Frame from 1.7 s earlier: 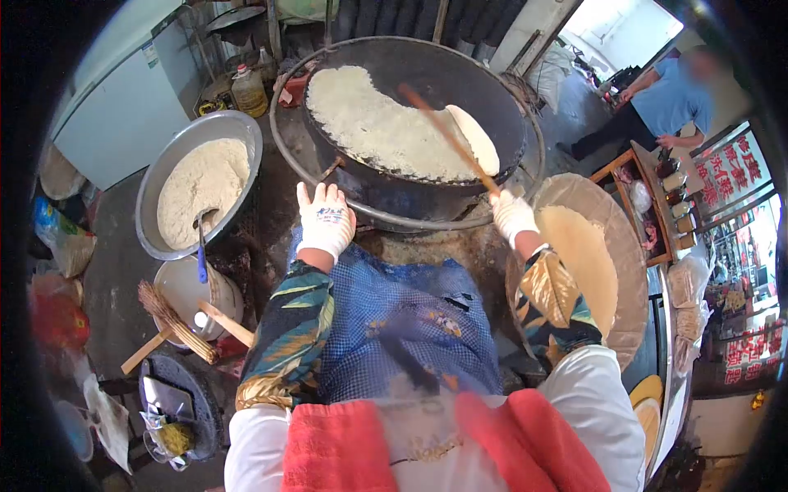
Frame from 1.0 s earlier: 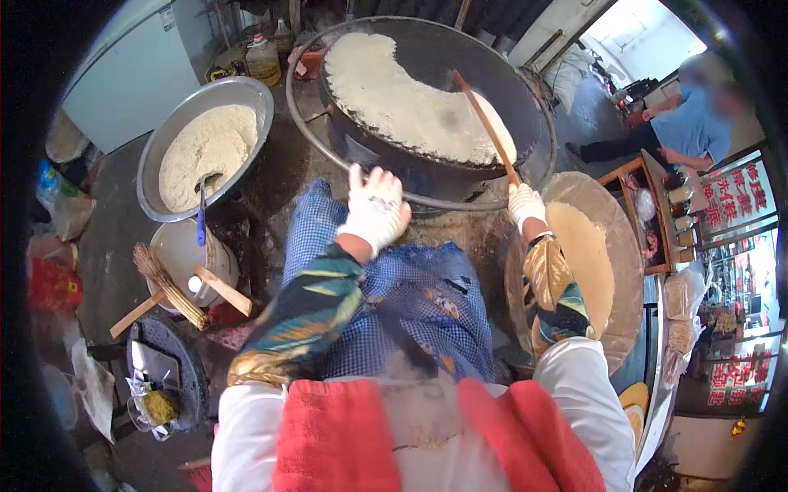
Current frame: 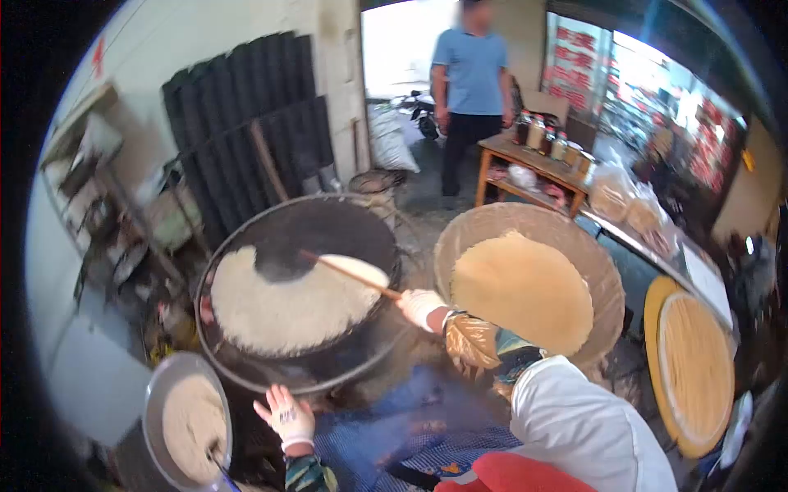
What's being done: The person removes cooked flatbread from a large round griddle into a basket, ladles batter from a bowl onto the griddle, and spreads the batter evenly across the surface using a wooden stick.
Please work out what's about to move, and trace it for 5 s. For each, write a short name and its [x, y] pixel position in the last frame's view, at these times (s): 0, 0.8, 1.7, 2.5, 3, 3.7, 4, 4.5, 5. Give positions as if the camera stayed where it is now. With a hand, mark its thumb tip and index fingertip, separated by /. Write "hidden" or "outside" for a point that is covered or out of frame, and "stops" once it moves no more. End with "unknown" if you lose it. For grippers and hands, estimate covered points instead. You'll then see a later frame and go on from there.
long wooden spreading stick: [353, 276] [360, 278] [361, 279] [360, 288] [337, 294] [366, 286] [361, 284] [358, 287] [366, 280]
large round griddle with metal ring: [305, 283] [321, 280] [304, 291] [292, 302] [293, 308] [292, 308] [294, 300] [306, 280] [306, 280]
left hand: [303, 404]/[282, 388] [340, 401]/[318, 384] [296, 399]/[277, 386] [333, 399]/[313, 385] [309, 402]/[291, 388] [337, 403]/[314, 384] [323, 400]/[301, 386] [296, 404]/[275, 390] [350, 400]/[325, 381]

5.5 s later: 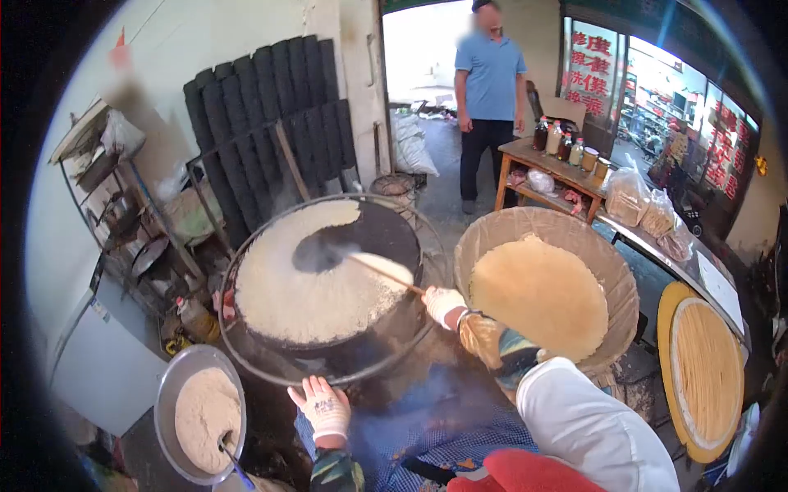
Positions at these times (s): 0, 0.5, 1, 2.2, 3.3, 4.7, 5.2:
long wooden spreading stick: [388, 274] [359, 293] [395, 274] [391, 277] [361, 298] [371, 275] [357, 312]
left hand: [338, 393]/[320, 381] [316, 392]/[298, 380] [293, 391]/[274, 375] [327, 398]/[308, 383] [342, 398]/[321, 381] [332, 397]/[313, 381] [338, 391]/[320, 377]
right hand: [423, 302]/[430, 300] [416, 304]/[427, 304] [430, 299]/[437, 299] [427, 304]/[429, 304] [419, 304]/[429, 303] [415, 301]/[425, 301] [416, 324]/[425, 323]

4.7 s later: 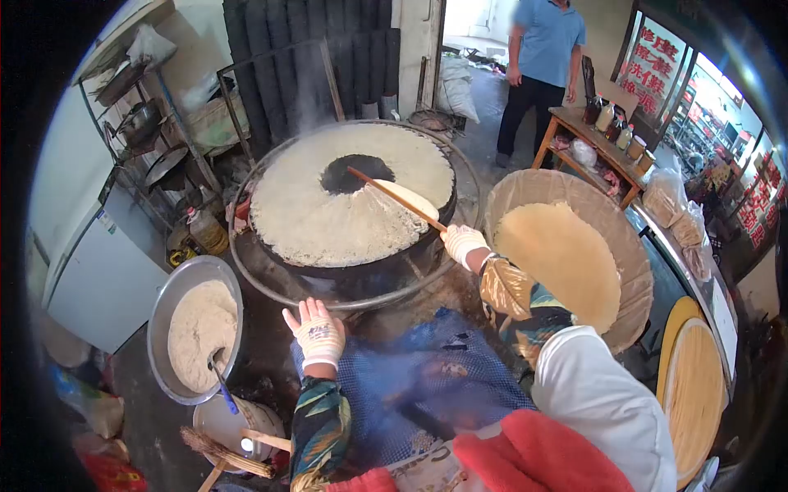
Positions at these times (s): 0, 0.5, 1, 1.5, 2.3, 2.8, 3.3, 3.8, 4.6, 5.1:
long wooden spreading stick: [399, 200] [379, 236] [422, 275] [374, 210] [386, 203] [360, 219] [388, 200] [392, 193] [379, 205] [397, 190]
large round griddle with metal ring: [352, 199] [358, 193] [359, 190] [342, 194] [329, 193] [285, 190] [285, 190] [347, 179] [342, 186] [348, 192]
left hand: [334, 323]/[317, 303] [341, 317]/[326, 299] [339, 317]/[326, 299] [365, 321]/[347, 299] [299, 312]/[283, 294] [480, 323]/[468, 223] [470, 330]/[470, 233] [354, 330]/[332, 302] [335, 299]/[319, 280] [350, 312]/[344, 303]
right hand: [441, 236]/[450, 238] [438, 260]/[446, 261] [489, 311]/[497, 307] [430, 241]/[440, 241] [442, 234]/[453, 236] [430, 239]/[442, 237] [447, 232]/[454, 234] [441, 227]/[449, 228] [438, 228]/[450, 229] [448, 224]/[459, 226]

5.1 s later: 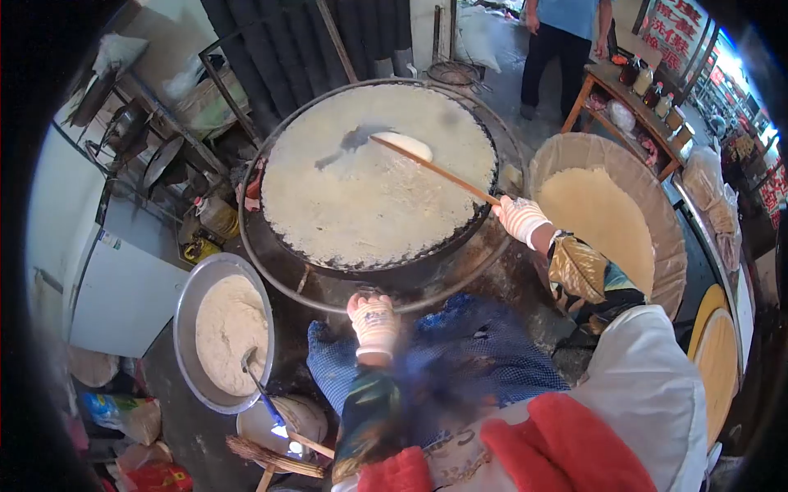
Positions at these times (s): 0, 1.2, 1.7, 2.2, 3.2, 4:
long wooden spreading stick: [436, 170] [421, 159] [466, 178] [420, 180] [388, 216] [405, 222]
metal ladle with blue handle: [260, 386] [260, 386] [260, 386] [260, 386] [259, 383] [237, 371]
left hand: [393, 313]/[385, 304] [291, 282]/[286, 269] [268, 265]/[264, 252] [360, 312]/[356, 302] [269, 402]/[272, 408] [264, 424]/[276, 426]
right hand: [497, 210]/[508, 210] [472, 192]/[490, 215] [489, 248]/[492, 230] [450, 229]/[449, 216] [419, 283]/[414, 266] [438, 283]/[435, 267]

